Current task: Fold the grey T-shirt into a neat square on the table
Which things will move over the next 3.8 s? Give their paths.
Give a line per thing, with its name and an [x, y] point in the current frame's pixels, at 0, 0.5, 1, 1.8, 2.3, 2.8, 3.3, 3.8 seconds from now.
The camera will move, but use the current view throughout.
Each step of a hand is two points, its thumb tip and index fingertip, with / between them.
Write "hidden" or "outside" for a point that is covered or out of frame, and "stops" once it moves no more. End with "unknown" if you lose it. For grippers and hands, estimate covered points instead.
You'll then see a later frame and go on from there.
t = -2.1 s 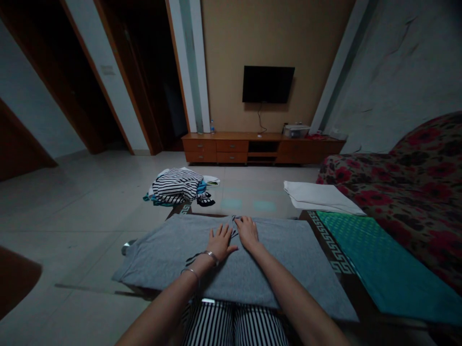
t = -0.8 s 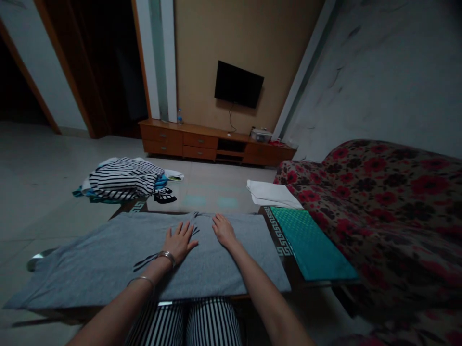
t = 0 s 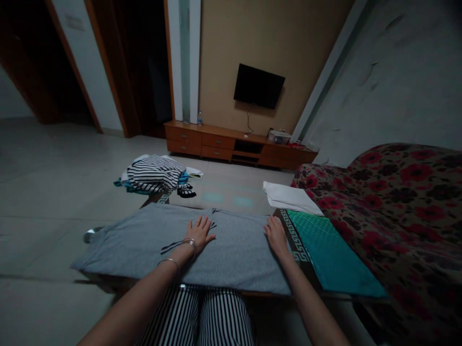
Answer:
grey T-shirt: [193, 248] [211, 251] [207, 253] [208, 250] [206, 250] [200, 252] [194, 246] [208, 246]
left hand: [214, 234]/[212, 221] [172, 229]/[172, 217] [124, 247]/[124, 235] [183, 250]/[181, 236] [114, 206]/[135, 196] [219, 223]/[214, 212] [220, 225]/[215, 214] [241, 208]/[236, 202]
right hand: [267, 227]/[267, 220] [269, 255]/[268, 246] [274, 256]/[272, 247] [274, 256]/[272, 247] [274, 254]/[271, 246] [274, 254]/[271, 245] [288, 261]/[290, 254] [298, 277]/[306, 278]

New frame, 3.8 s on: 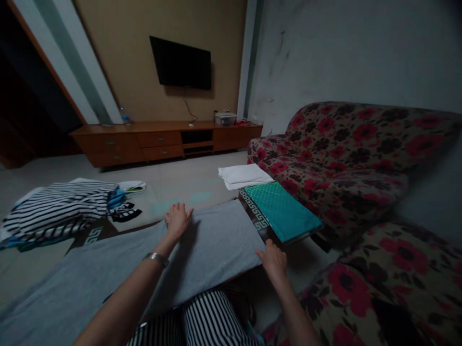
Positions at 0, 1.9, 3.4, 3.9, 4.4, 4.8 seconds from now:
grey T-shirt: [162, 269] [215, 242] [65, 315] [97, 299] [121, 290] [121, 293]
left hand: [192, 211]/[186, 206] [249, 176]/[247, 176] unknown
right hand: [259, 249]/[266, 246] [279, 237]/[280, 230] outside outside [157, 239]/[160, 229] [140, 250]/[144, 237]

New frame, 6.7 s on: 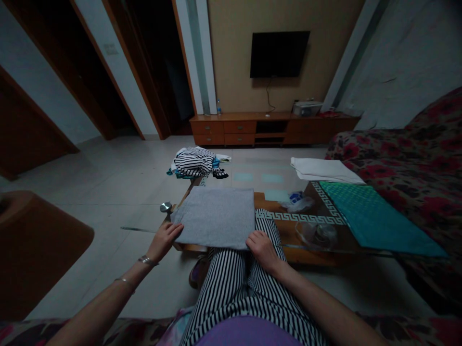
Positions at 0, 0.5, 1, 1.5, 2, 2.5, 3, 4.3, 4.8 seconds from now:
grey T-shirt: [217, 217] [219, 207] [242, 214] [242, 219] [247, 207] [247, 206] [244, 203] [242, 199] [240, 191]
left hand: [176, 234]/[185, 228] [165, 198]/[164, 191] [210, 178]/[206, 179] unknown
right hand: [249, 243]/[249, 247] [278, 200]/[278, 194] [278, 175]/[276, 173] [273, 205]/[277, 206] [279, 199]/[282, 192] [289, 216]/[284, 214] [290, 215]/[284, 215] unknown

